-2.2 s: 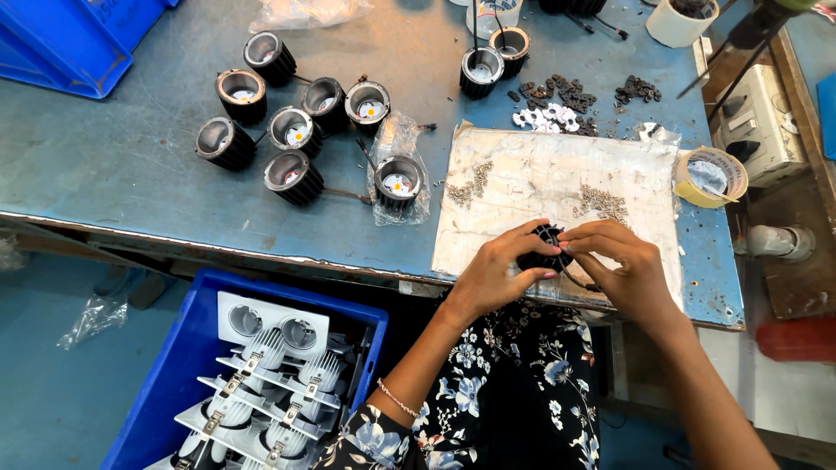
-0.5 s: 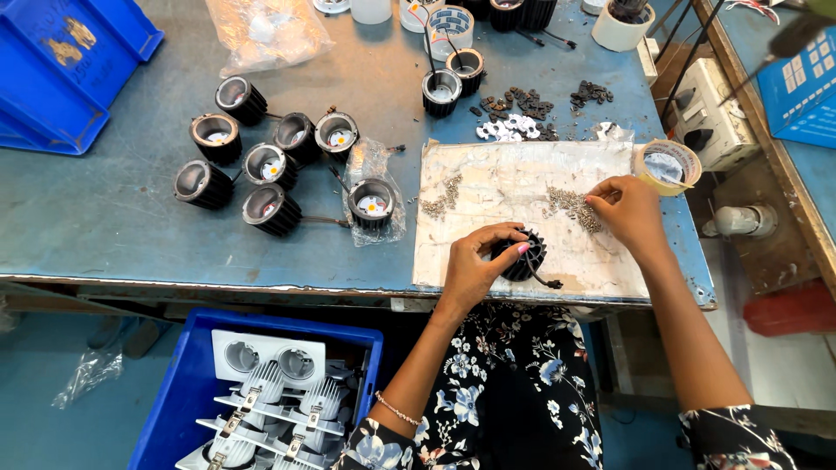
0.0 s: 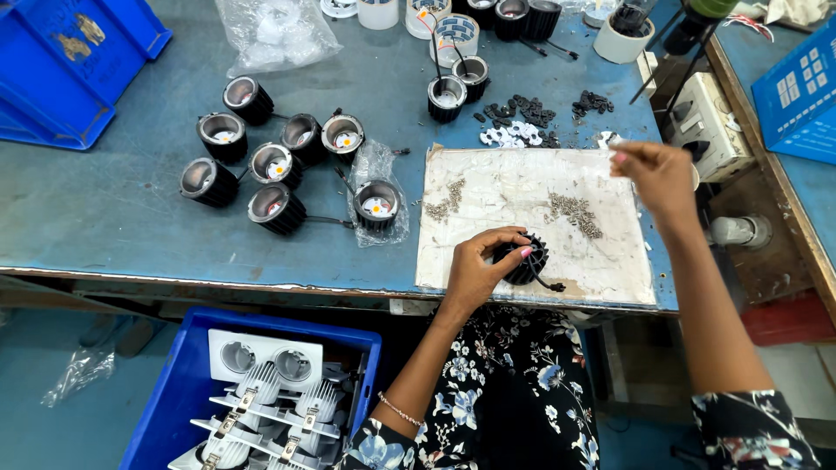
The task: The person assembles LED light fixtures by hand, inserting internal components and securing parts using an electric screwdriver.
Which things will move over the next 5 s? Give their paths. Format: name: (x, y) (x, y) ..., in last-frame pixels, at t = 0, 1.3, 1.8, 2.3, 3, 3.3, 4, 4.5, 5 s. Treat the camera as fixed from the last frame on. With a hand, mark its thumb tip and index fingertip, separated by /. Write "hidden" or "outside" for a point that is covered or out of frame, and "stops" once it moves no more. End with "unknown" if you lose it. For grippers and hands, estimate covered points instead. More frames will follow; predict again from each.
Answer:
green electric screwdriver: (692, 23) (730, 104) (746, 100) (765, 102) (758, 72) (722, 128) (658, 121) (646, 117) (645, 112)
left hand: (526, 252)/(526, 244) (527, 249)/(526, 241) (526, 248)/(525, 241) (524, 250)/(525, 241) (527, 252)/(526, 244) (524, 249)/(524, 242) (525, 251)/(524, 243) (524, 251)/(525, 240) (531, 278)/(525, 246)
right hand: (619, 157)/(615, 151) (628, 193)/(632, 193) (650, 179)/(661, 177) (673, 183)/(671, 178) (792, 56)/(762, 51) (829, 97)/(733, 76) (746, 120)/(646, 111) (711, 130)/(621, 120) (713, 120)/(623, 116)

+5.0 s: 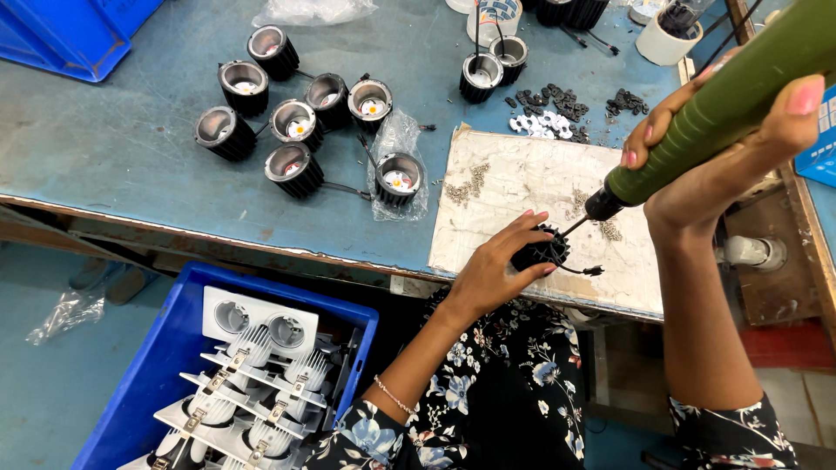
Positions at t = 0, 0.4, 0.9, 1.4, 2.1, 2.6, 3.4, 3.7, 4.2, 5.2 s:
green electric screwdriver: (716, 111) (713, 107) (716, 109) (714, 117) (711, 122) (706, 138) (699, 133) (733, 156) (832, 270) outside
left hand: (552, 271)/(549, 238) (551, 269)/(550, 239) (552, 267)/(550, 236) (547, 243)/(549, 230) (546, 245)/(547, 232) (551, 272)/(550, 233) (550, 275)/(546, 238) (549, 272)/(544, 233) (626, 229)/(628, 223) (685, 296)/(675, 289)
right hand: (808, 126)/(693, 113) (802, 121)/(690, 108) (810, 128)/(695, 111) (818, 130)/(697, 117) (810, 137)/(694, 117) (703, 103)/(709, 101) (685, 104)/(705, 94) (784, 87)/(759, 106) outside outside

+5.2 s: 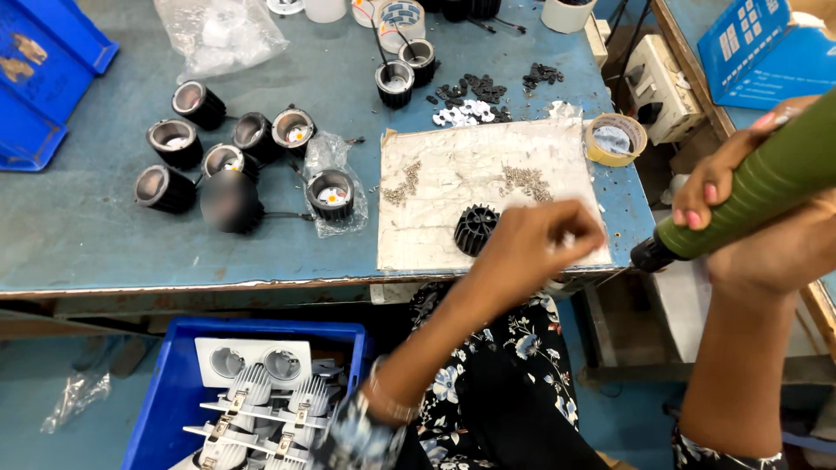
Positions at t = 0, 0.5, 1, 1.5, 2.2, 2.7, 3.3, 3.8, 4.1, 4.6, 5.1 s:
green electric screwdriver: (747, 189) (694, 245) (675, 247) (664, 237) (600, 99) (557, 97) (529, 105) (528, 100) (535, 89) stops
left hand: (591, 245)/(586, 241) (535, 320)/(530, 289) (533, 321)/(531, 289) (533, 311)/(526, 280) (491, 259)/(465, 206) (484, 247)/(470, 213) (498, 251)/(477, 200) stops
right hand: outside/(749, 175) (781, 223)/(724, 220) (777, 222)/(706, 219) (775, 229)/(688, 212) (696, 70)/(609, 68) (637, 93)/(567, 76) (518, 71)/(530, 69) (506, 70)/(525, 63) (509, 74)/(538, 50) stops

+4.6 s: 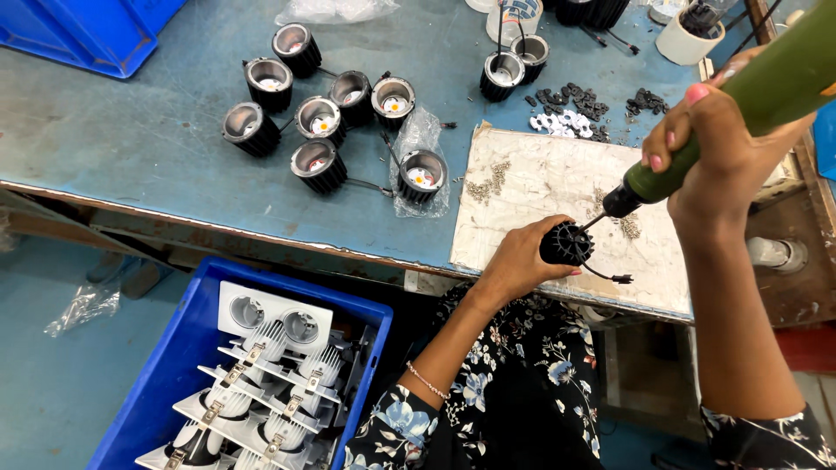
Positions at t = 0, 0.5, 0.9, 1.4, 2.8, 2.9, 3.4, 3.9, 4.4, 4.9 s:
green electric screwdriver: (726, 120) (717, 120) (715, 118) (714, 120) (773, 125) (771, 126) (762, 127) (756, 123) (758, 107) outside
left hand: (578, 274)/(566, 218) (577, 273)/(566, 218) (578, 274)/(567, 219) (578, 274)/(566, 221) (576, 274)/(564, 220) (577, 273)/(565, 218) (578, 273)/(565, 219) (575, 273)/(564, 217) (574, 273)/(564, 221) (576, 256)/(560, 228)
right hand: (696, 99)/(728, 86) (693, 104)/(730, 86) (688, 105)/(719, 92) (686, 121)/(708, 94) (748, 125)/(763, 117) (745, 125)/(759, 113) (734, 131)/(742, 122) (714, 138)/(725, 130) (704, 134)/(715, 128) outside

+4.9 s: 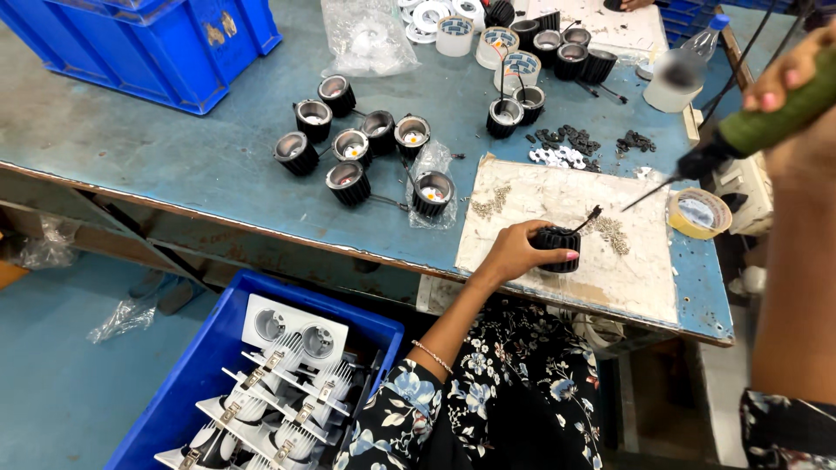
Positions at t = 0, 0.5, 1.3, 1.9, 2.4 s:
black finned LED housing with cable: (555, 248) (563, 252) (566, 255) (565, 254) (574, 247)
green electric screwdriver: (768, 120) (747, 143) (698, 146) (687, 158) (717, 152)
left hand: (570, 257)/(558, 237) (576, 276)/(564, 231) (580, 279)/(570, 232) (576, 279)/(566, 233) (589, 269)/(576, 225)
right hand: (817, 67)/(786, 90) (833, 124)/(755, 127) (778, 137)/(698, 141) (671, 135)/(741, 116) (711, 134)/(749, 123)

